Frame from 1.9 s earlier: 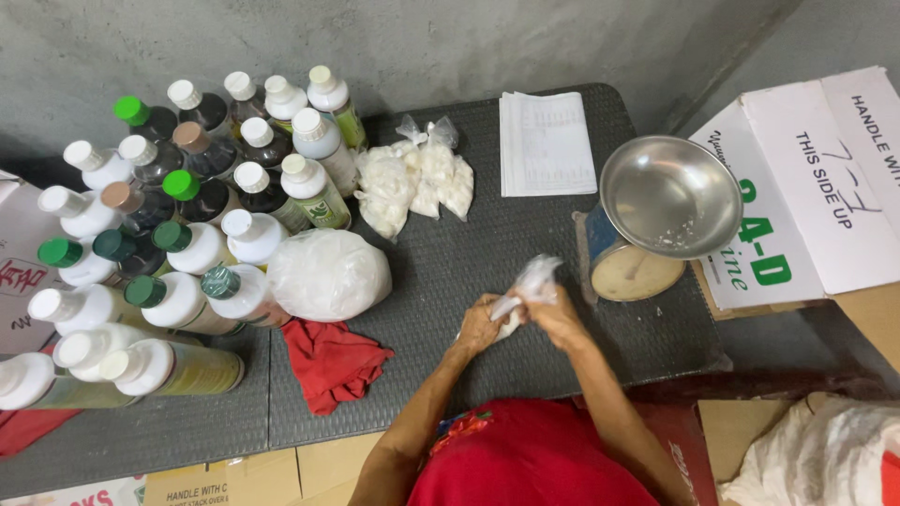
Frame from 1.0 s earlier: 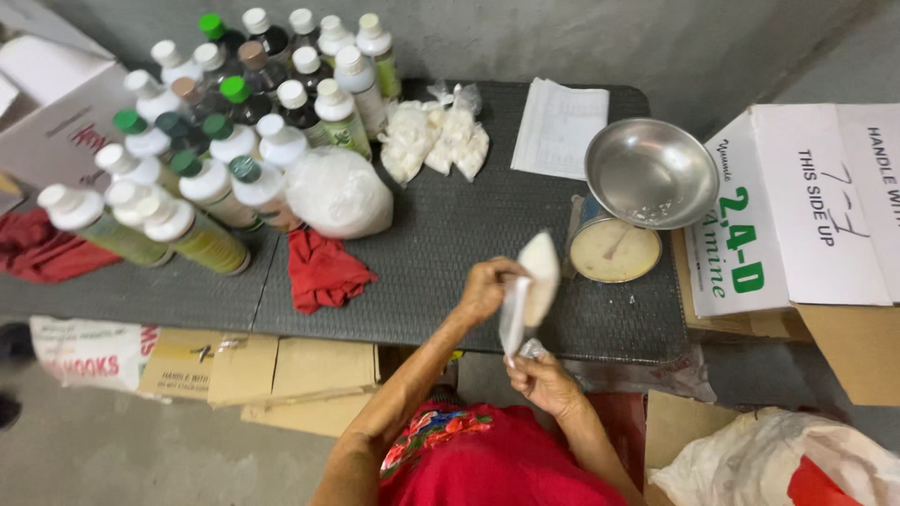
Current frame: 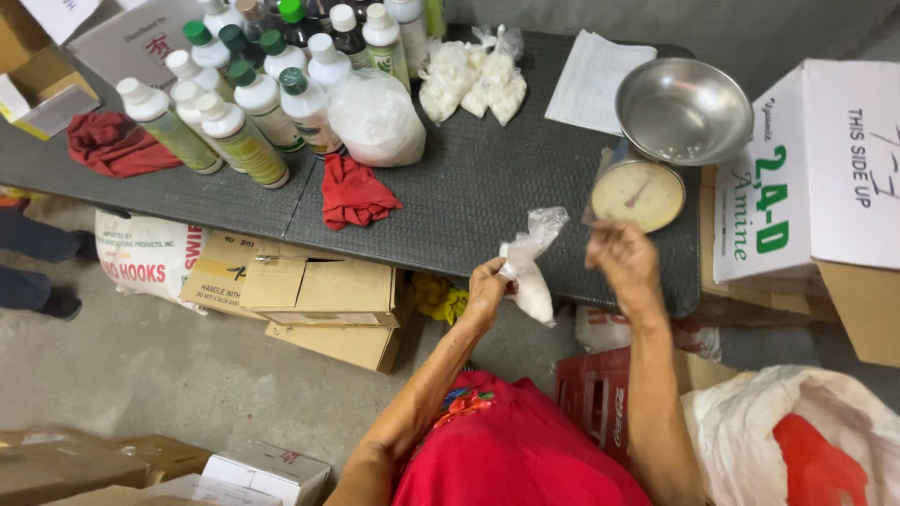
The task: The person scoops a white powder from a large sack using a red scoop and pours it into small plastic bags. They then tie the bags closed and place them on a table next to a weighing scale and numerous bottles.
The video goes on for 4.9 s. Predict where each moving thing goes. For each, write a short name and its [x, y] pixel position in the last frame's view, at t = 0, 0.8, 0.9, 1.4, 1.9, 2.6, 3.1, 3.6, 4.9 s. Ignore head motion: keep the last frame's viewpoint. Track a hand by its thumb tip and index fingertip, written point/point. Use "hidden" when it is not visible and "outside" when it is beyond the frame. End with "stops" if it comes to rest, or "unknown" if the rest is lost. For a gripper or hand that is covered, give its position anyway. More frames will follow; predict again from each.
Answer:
small plastic bag of white powder: [529, 278] [516, 226] [518, 215] [511, 181] [518, 185] [520, 186] [521, 188] [523, 186] [527, 177]
left hand: [513, 266]/[519, 264] [508, 212]/[514, 210] [507, 204]/[513, 202] [512, 194]/[515, 191] [517, 181]/[517, 178] [520, 182]/[523, 181] [520, 180]/[525, 183] [522, 186]/[524, 185] [530, 174]/[528, 170]
right hand: [589, 245]/[594, 224] [524, 194]/[524, 200] [523, 194]/[525, 191] [518, 185]/[533, 161] [525, 178]/[541, 172] [531, 177]/[530, 177] [533, 182]/[532, 181] [529, 185]/[534, 185] [530, 184]/[536, 176]

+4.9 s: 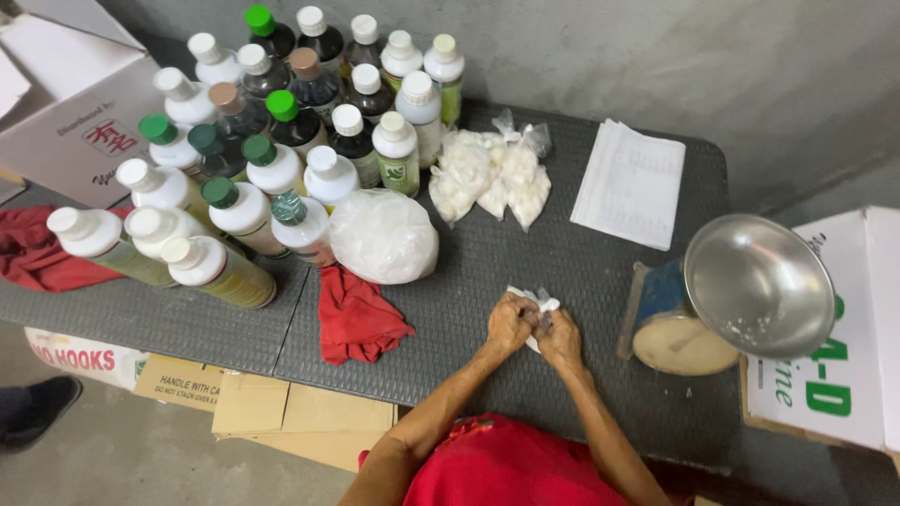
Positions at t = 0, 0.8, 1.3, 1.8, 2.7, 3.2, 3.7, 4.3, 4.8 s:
small plastic bag of white powder: [534, 315] [500, 165] hidden hidden hidden hidden hidden hidden hidden
clear plastic bag with rolled rim: hidden hidden hidden [428, 237] [547, 291] [586, 392] [616, 499] outside outside
left hand: [538, 315]/[536, 309] [467, 275]/[472, 266] [361, 232]/[361, 242] [413, 257]/[413, 254] [540, 315]/[538, 299] [545, 371]/[553, 367] [586, 475]/[595, 455] [605, 495]/[623, 479] [614, 495]/[625, 493]
right hand: [536, 320]/[543, 309] [502, 185]/[501, 175] [451, 260]/[450, 239] [439, 238]/[435, 228] [574, 297]/[564, 295] [668, 419]/[658, 424] outside outside outside

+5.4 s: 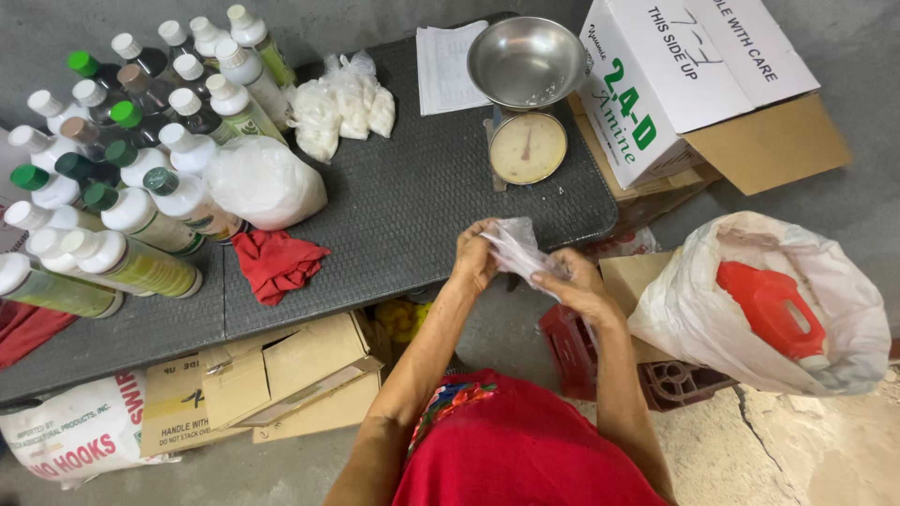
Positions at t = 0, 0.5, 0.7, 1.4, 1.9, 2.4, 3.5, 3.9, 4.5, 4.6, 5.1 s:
clear plastic bag with rolled rim: [520, 250] [546, 265] [532, 258] [544, 266] [567, 267] [572, 262] [632, 278] [618, 336] [642, 322] [630, 329] [633, 352]
red plastic scoop: [771, 308] [771, 308] [771, 308] [771, 308] [771, 308] [771, 308] [746, 320] [733, 311] [754, 333] [720, 348] [778, 393]
left hand: [494, 224]/[500, 223] [531, 266]/[536, 266] [493, 235]/[504, 230] [502, 247]/[514, 236] [542, 271]/[545, 257] [530, 256]/[532, 240] [653, 260]/[649, 262] [676, 317]/[646, 324] [705, 322]/[677, 327] [692, 326]/[665, 330] [696, 355]/[662, 357]
right hand: [542, 271]/[547, 263] [597, 242]/[586, 239] [563, 266]/[562, 264] [589, 259]/[589, 246] [583, 278]/[598, 236] [592, 273]/[602, 245] [764, 345]/[797, 330] [757, 338]/[773, 322] [777, 349]/[790, 329] [742, 357]/[748, 342] [803, 394]/[812, 395]

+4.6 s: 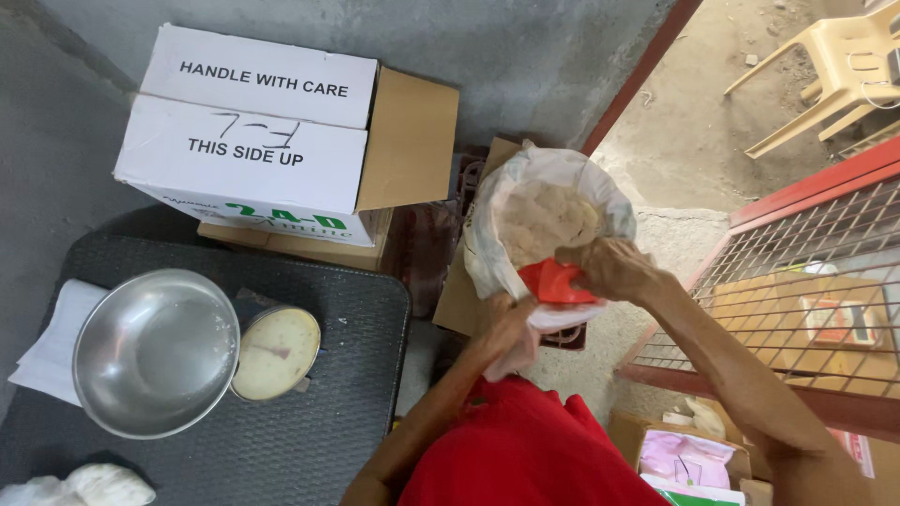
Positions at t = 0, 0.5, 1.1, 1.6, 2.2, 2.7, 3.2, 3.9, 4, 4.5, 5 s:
clear plastic bag with rolled rim: [512, 351] [535, 363] [528, 341] [527, 342] [508, 340] [416, 254] [444, 245] [433, 256] stops
red plastic scoop: [557, 281] [602, 246] [565, 239] [531, 219] [515, 227] [592, 219] [598, 220] [580, 205] [540, 227] [583, 215] [556, 215]
left hand: [531, 296]/[523, 316] [559, 314]/[546, 333] [549, 297]/[530, 318] [541, 291]/[524, 317] [525, 282]/[509, 310] [475, 226]/[453, 234] [518, 209]/[507, 220] [502, 213]/[491, 218] [502, 213]/[492, 217] [495, 221]/[484, 222] [495, 218]/[484, 222]
right hand: [576, 281]/[563, 263] [615, 239]/[615, 228] [580, 249]/[589, 236] [544, 222]/[549, 207] [525, 226]/[526, 208] [606, 218]/[601, 202] [618, 218]/[618, 209] [584, 211]/[589, 200] [564, 225]/[567, 218] [598, 195]/[599, 187] [576, 206]/[574, 203]

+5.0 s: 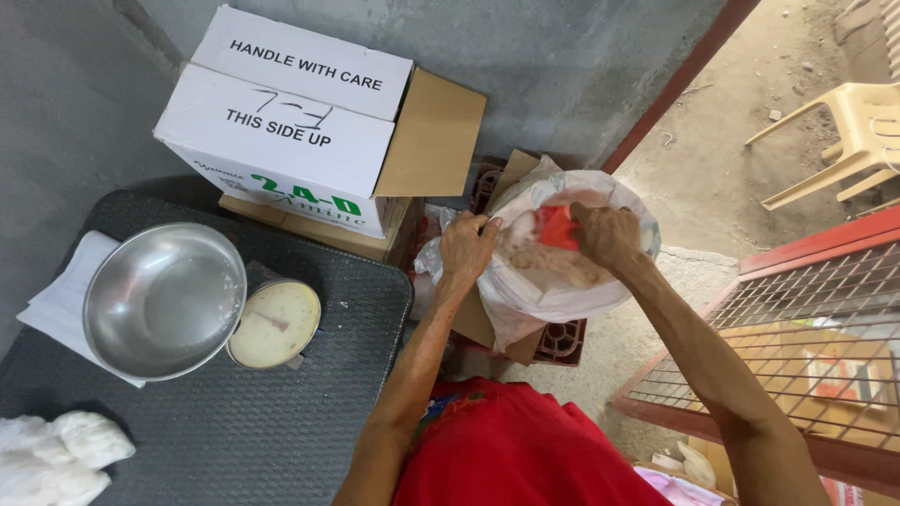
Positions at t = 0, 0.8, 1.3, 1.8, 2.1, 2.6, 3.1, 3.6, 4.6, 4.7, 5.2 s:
clear plastic bag with rolled rim: [432, 250] [430, 249] [428, 248] [427, 251] [426, 256] [424, 254] [429, 251] [453, 302] [373, 316] [360, 317] [283, 337]
red plastic scoop: [558, 226] [564, 237] [554, 237] [532, 253] [515, 243] [548, 247] [544, 228] [581, 240] [499, 267] [477, 278] [354, 347]
left hand: [499, 220]/[489, 223] [493, 223]/[484, 225] [491, 224]/[481, 225] [490, 216]/[482, 220] [491, 219]/[482, 220] [484, 212]/[475, 211] [485, 208]/[476, 210] [471, 253]/[451, 218] [352, 298]/[344, 291] [335, 301]/[328, 295] [273, 350]/[266, 329]
right hand: [579, 221]/[578, 218] [577, 239]/[586, 229] [566, 246]/[575, 238] [543, 259]/[552, 246] [522, 246]/[529, 234] [567, 255]/[579, 248] [554, 224]/[566, 218] [603, 252]/[616, 245] [536, 280]/[546, 270] [516, 286]/[526, 276] [385, 351]/[392, 346]

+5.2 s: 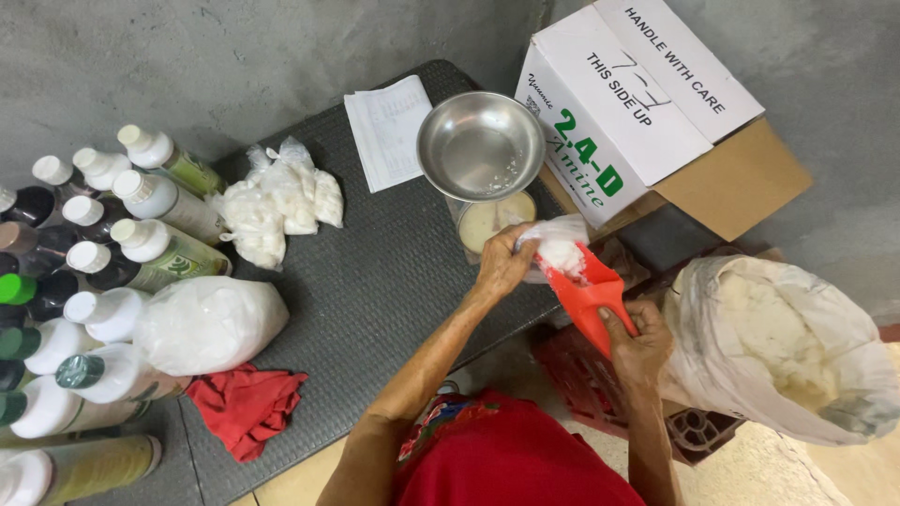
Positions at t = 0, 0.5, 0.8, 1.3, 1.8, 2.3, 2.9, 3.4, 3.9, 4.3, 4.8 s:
clear plastic bag with rolled rim: [551, 239] [545, 176] [510, 141] [502, 157] [496, 155] [502, 153] [505, 150] [518, 148] [498, 150] stops
red plastic scoop: [585, 288] [582, 218] [556, 142] [521, 131] [506, 117] [530, 124] [530, 133] [588, 140] [808, 331] [891, 452] [882, 437]
left hand: [535, 241]/[539, 226] [519, 198]/[527, 174] [487, 128]/[490, 110] [479, 133]/[480, 127] [468, 123]/[479, 124] [475, 132]/[482, 148] [481, 128]/[490, 129] [498, 137]/[478, 102] [564, 200]/[564, 168] [720, 389]/[746, 353] [734, 435]/[748, 421]
right hand: [604, 311]/[614, 312] [598, 236]/[616, 236] [574, 154]/[596, 143] [535, 133]/[529, 113] [523, 113]/[512, 97] [552, 123]/[536, 110] [546, 134]/[542, 114] [614, 167]/[634, 161] [834, 376]/[850, 386] outside [899, 459]/outside

